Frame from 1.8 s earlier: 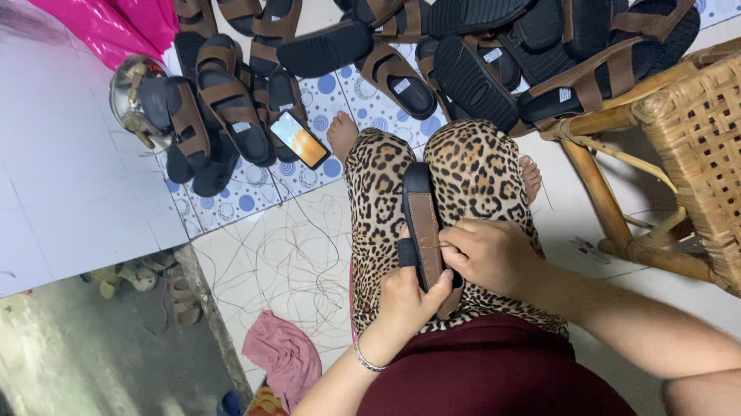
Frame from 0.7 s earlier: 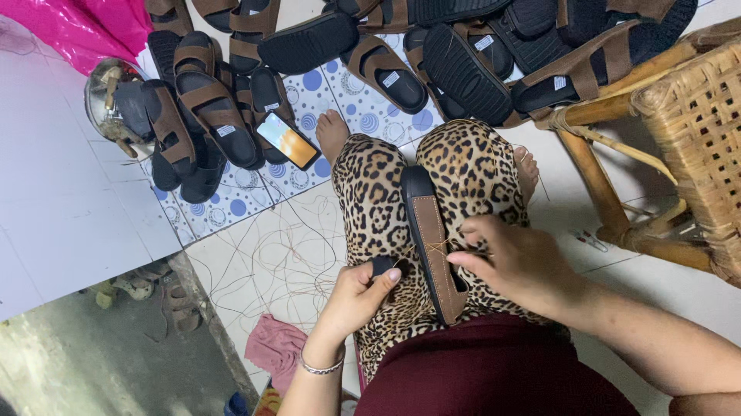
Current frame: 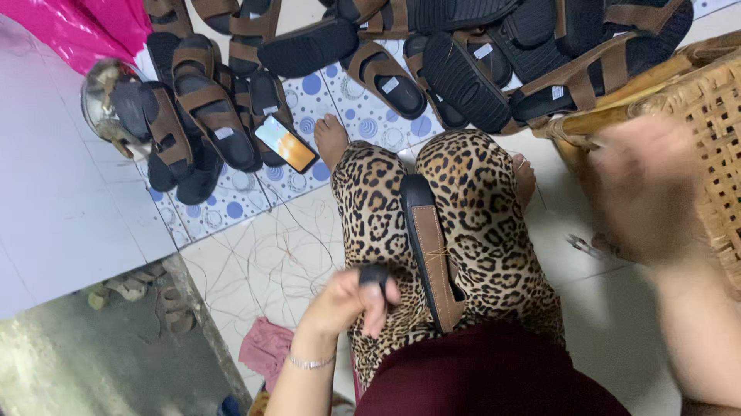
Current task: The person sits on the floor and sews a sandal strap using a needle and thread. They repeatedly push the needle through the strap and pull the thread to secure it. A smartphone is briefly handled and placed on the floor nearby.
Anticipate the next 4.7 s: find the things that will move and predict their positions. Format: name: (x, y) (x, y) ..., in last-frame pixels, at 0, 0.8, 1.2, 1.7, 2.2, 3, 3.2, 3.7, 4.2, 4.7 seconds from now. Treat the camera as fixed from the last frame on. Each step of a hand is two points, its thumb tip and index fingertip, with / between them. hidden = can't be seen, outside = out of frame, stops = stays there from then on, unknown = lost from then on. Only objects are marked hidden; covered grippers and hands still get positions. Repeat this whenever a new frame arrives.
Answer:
sewing awl needle: hidden (570, 161) (465, 244) (454, 238) (450, 240) (462, 234) (466, 233) hidden hidden hidden
tan sewing thread: (437, 254) (434, 249) (424, 249) (420, 249) (416, 250) (440, 243) (440, 239) (440, 240) (446, 260) (428, 241)
left hand: (380, 294)/(397, 298) (274, 192)/(258, 199) (423, 283)/(391, 207) (428, 275)/(400, 202) (398, 264)/(403, 258) (362, 246)/(359, 231) (394, 253)/(400, 241) (404, 264)/(400, 271) (362, 183)/(364, 186) (294, 138)/(308, 153)
right hand: (596, 148)/(604, 136) (536, 177)/(543, 150) (477, 266)/(439, 250) (482, 261)/(437, 241) (451, 251)/(435, 220) (501, 249)/(480, 246) (478, 244)/(470, 218) (471, 236)/(475, 218) (473, 283)/(459, 270) (490, 204)/(500, 216)

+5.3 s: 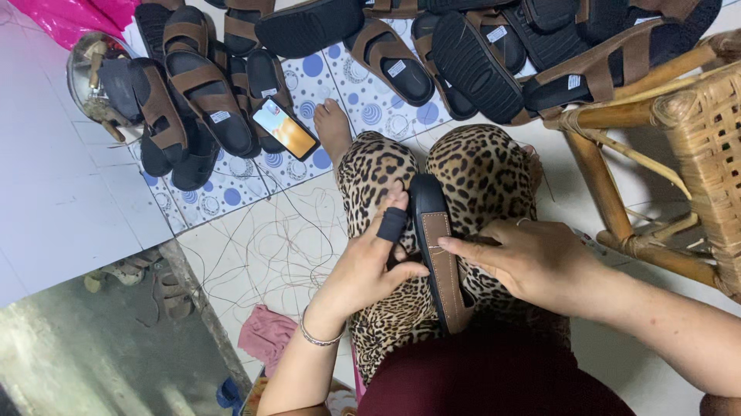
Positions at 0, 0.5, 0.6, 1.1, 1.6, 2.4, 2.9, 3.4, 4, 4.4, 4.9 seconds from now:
sewing awl needle: (477, 242) (468, 239) (465, 239) (453, 240) (552, 255) hidden hidden hidden (482, 231) (461, 226) (449, 236)
tan sewing thread: (435, 250) hidden hidden hidden (452, 243) (453, 252) (454, 257) (443, 233) (441, 242) (426, 240) (409, 238)
left hand: (428, 277)/(406, 200) (436, 271)/(412, 200) (435, 270)/(411, 199) (421, 257)/(420, 249) (376, 255)/(372, 245) (390, 267)/(407, 262) (390, 206)/(407, 190) (304, 142)/(318, 161) (431, 267)/(412, 192) (434, 261)/(413, 192) (395, 256)/(394, 255)
right hand: (481, 266)/(446, 246) (490, 266)/(448, 243) (450, 260)/(436, 236) (487, 261)/(451, 222) (519, 272)/(538, 288) (485, 242)/(485, 237) (486, 281)/(470, 273) (491, 215)/(484, 221) (490, 254)/(452, 237) (484, 253)/(451, 232) (464, 249)/(445, 220)

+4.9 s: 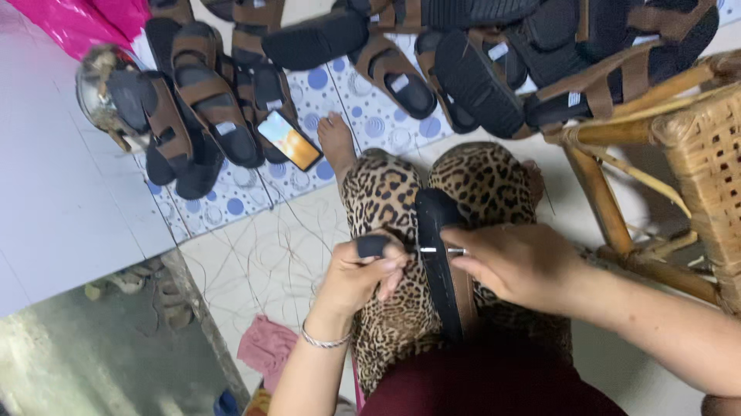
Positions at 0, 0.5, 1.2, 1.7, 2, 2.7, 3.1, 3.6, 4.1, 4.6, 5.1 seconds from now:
sewing awl needle: (452, 251) (523, 243) (521, 261) (519, 275) (571, 178) (485, 241) (445, 235) (489, 256) (547, 284) hidden hidden
tan sewing thread: (412, 252) (446, 250) (445, 254) (436, 253) (430, 253) (417, 251) (425, 249) (437, 246) (449, 243) (452, 232) (451, 235)
left hand: (398, 269)/(397, 268) (387, 244)/(373, 215) (416, 290)/(407, 311) (310, 125)/(329, 117) (294, 166)/(298, 182) (435, 273)/(420, 205) (434, 261)/(415, 217) (429, 257)/(423, 259) (383, 243)/(380, 223) (389, 250)/(391, 233) (414, 279)/(433, 279)
right hand: (467, 263)/(448, 235) (503, 261)/(493, 255) unknown

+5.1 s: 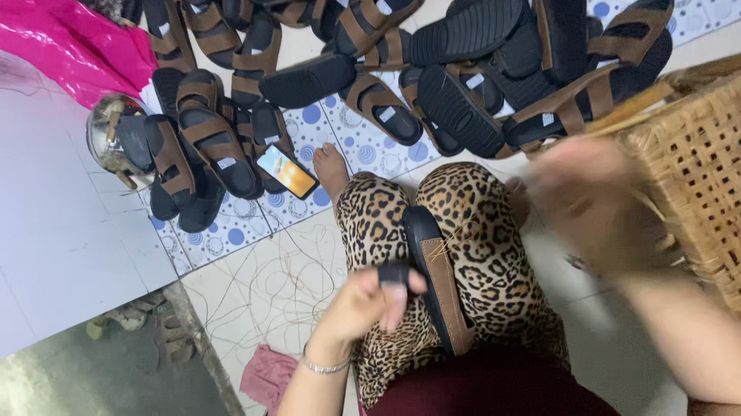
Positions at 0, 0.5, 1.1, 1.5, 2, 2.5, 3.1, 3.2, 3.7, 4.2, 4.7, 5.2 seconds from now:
sewing awl needle: hidden hidden (471, 245) (470, 245) (440, 252) (566, 226) hidden hidden hidden (489, 231) (468, 232) (466, 232)
tan sewing thread: (435, 250) (420, 242) (411, 253) (405, 259) (405, 260) (414, 245) (427, 251) (429, 252) (441, 257) (431, 243) hidden hidden
left hand: (404, 292)/(422, 292) (314, 142)/(332, 145) (408, 272)/(395, 218) (424, 280)/(407, 220) (403, 273)/(393, 272) (388, 252)/(383, 243) (420, 294)/(426, 301) (379, 273)/(388, 281) (388, 225)/(404, 216) (315, 159)/(330, 172) (421, 274)/(406, 220) (423, 276)/(409, 221)
right hand: (582, 162)/(586, 148) (458, 254)/(460, 281) (474, 271)/(441, 249) (487, 270)/(438, 252) (450, 259)/(436, 231) (531, 234)/(496, 203) (436, 276)/(421, 276) (426, 259)/(421, 249) (469, 271)/(456, 268) (455, 229)/(454, 240) (492, 253)/(439, 243) (480, 254)/(436, 248)

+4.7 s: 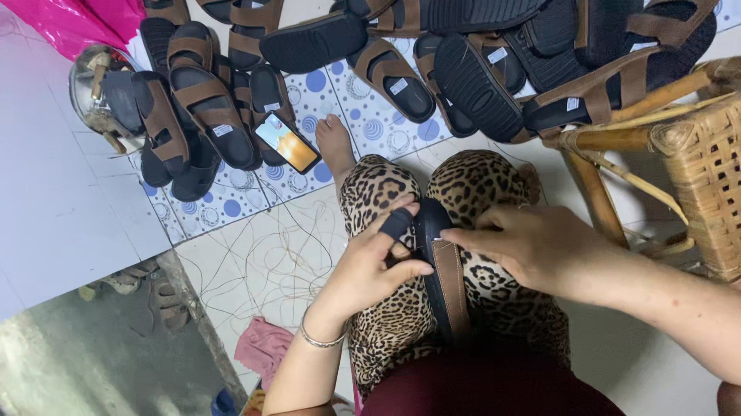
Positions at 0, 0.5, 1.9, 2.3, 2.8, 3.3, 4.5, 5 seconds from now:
sewing awl needle: (482, 230) (480, 230) hidden (525, 274) (512, 247) (500, 225) (516, 270) (479, 221)
tan sewing thread: hidden hidden hidden (447, 248) (443, 244) (441, 241) (455, 253) (432, 226)
left hand: (431, 275)/(417, 214) (432, 276)/(420, 216) (421, 257)/(422, 236) (385, 240)/(378, 216) (398, 249)/(397, 232) (415, 261)/(408, 237) (394, 191)/(406, 181) (328, 121)/(343, 130)
right hand: (505, 254)/(450, 241) (493, 255)/(446, 245) (528, 238)/(466, 223) (490, 301)/(507, 306) (459, 256)/(456, 257) (464, 245)/(454, 250) (476, 269)/(472, 273) (445, 226)/(446, 235)

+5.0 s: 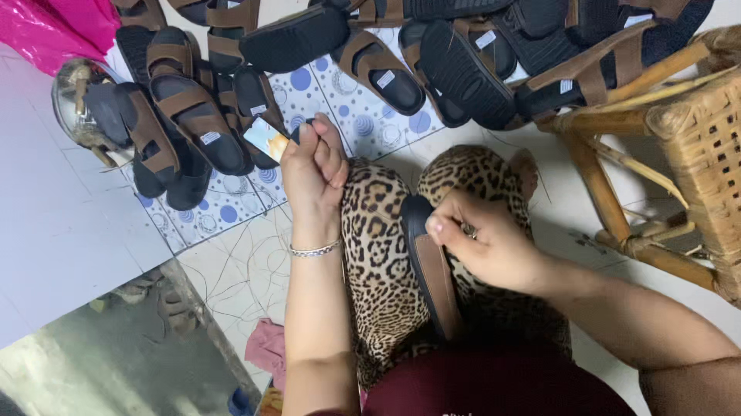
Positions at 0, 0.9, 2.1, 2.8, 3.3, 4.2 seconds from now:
black sandal with brown strap: (431, 268) (443, 278) (449, 277) (446, 273) stops
sewing awl needle: (468, 230) (480, 249) hidden hidden (517, 247) (476, 230)
tan sewing thread: (421, 236) hidden hidden (443, 246) (451, 249) (446, 237)
left hand: (310, 134)/(325, 142) (427, 285)/(414, 222) (422, 282)/(419, 270) (456, 279)/(413, 215) (400, 270)/(386, 261) (418, 273)/(406, 297)
right hand: (434, 237)/(435, 246) (485, 278)/(445, 258) (491, 271)/(453, 245) (574, 266)/(493, 246) (474, 264)/(471, 265) (488, 240)/(490, 234)

